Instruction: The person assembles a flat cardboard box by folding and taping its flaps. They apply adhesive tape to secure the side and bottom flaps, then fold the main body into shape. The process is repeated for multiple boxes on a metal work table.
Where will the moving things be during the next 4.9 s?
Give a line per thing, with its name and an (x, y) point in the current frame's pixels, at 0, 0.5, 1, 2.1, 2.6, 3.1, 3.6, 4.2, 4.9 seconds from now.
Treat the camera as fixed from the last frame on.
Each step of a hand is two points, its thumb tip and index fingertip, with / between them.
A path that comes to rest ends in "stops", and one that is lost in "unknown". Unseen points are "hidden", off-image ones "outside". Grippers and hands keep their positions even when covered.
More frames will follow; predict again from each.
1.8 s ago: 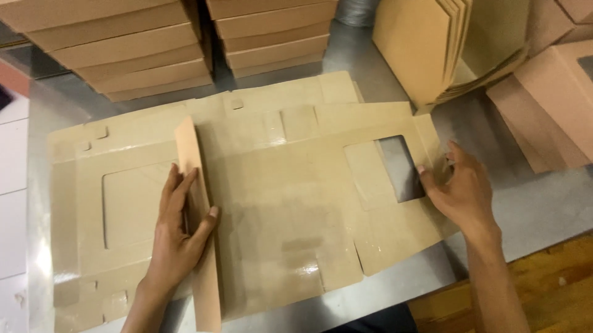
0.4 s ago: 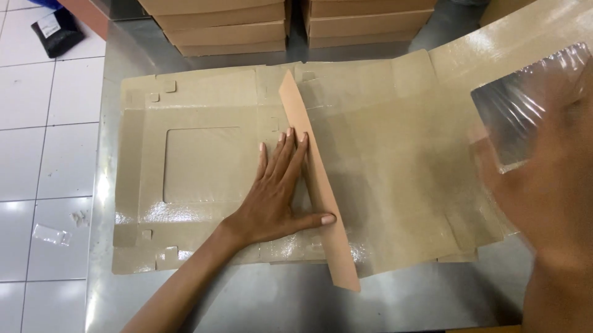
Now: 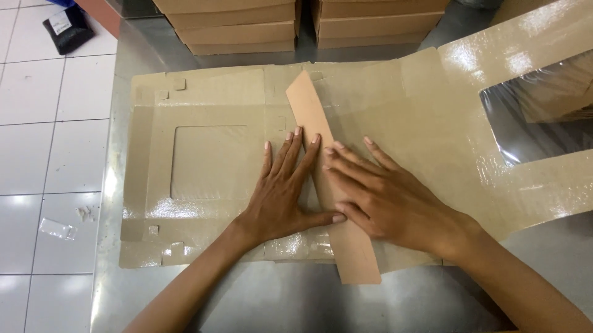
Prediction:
flat cardboard box blank with plastic window: (440, 155) (442, 154) (449, 152) (445, 153) (450, 155) (460, 156) (453, 151) stops
left hand: (341, 217)/(318, 137) (336, 227)/(310, 138) (295, 121)/(290, 91) (320, 179)/(296, 98) (336, 236)/(324, 144) (317, 196)/(297, 117) (304, 122)/(277, 84) (324, 191)/(308, 102) (338, 263)/(362, 154)
right hand: (336, 207)/(323, 172) (333, 220)/(322, 168) (335, 217)/(327, 168) (329, 164)/(311, 132) (327, 165)/(313, 134) (329, 164)/(311, 133) (328, 163)/(310, 132) (328, 163)/(311, 132) (325, 178)/(313, 134)

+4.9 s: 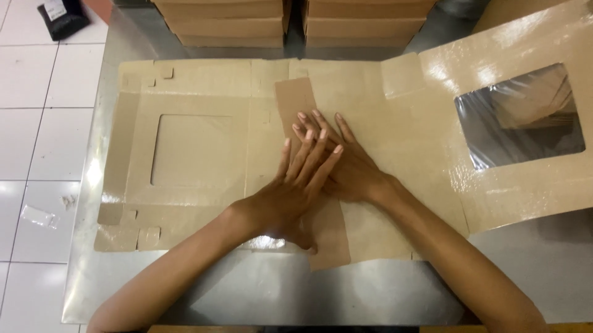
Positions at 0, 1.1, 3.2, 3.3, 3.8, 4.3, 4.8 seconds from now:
flat cardboard box blank with plastic window: (426, 150) (425, 154) (136, 188) (108, 207) (274, 138) (313, 147) (280, 166)
left hand: (313, 256)/(338, 150) (293, 154)/(262, 86) (157, 70)/(180, 49) (151, 74)/(170, 52) (132, 68)/(137, 40) (150, 76)/(138, 73) (97, 100)/(62, 69)
right hand: (304, 173)/(294, 129) (308, 159)/(292, 129) unknown

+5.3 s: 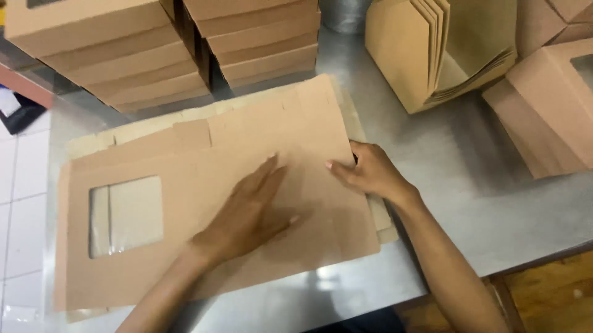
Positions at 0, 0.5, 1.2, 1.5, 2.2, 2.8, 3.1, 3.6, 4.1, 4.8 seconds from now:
flat cardboard box blank with plastic window: (218, 197) (220, 197) (208, 199) (205, 197) (203, 198) (199, 198) (198, 201) (200, 200) stops
left hand: (293, 219)/(282, 166) (325, 198)/(309, 158) (319, 191)/(303, 152) (318, 195)/(304, 152) (290, 165)/(284, 142) (302, 176)/(289, 144) stops
right hand: (329, 164)/(335, 155) (351, 152)/(351, 146) (350, 145)/(323, 123) (298, 181)/(301, 133) (285, 202)/(283, 146) (289, 142)/(292, 90) (290, 125)/(289, 81) (290, 130)/(299, 81) (301, 156)/(307, 104) (321, 198)/(323, 164)

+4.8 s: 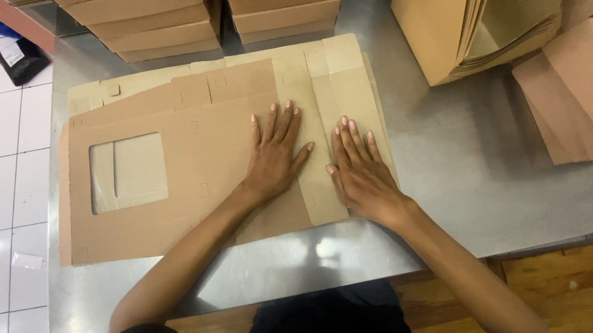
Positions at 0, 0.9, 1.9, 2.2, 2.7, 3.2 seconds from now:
left hand: (312, 143)/(300, 111) (314, 145)/(300, 112) (312, 143)/(298, 108) (312, 143)/(298, 109) (311, 142)/(299, 110) (315, 142)/(290, 101)
right hand: (329, 166)/(334, 132) (317, 146)/(322, 116) (304, 81)/(318, 49) (310, 106)/(323, 71) (326, 153)/(340, 115) (334, 192)/(350, 147)

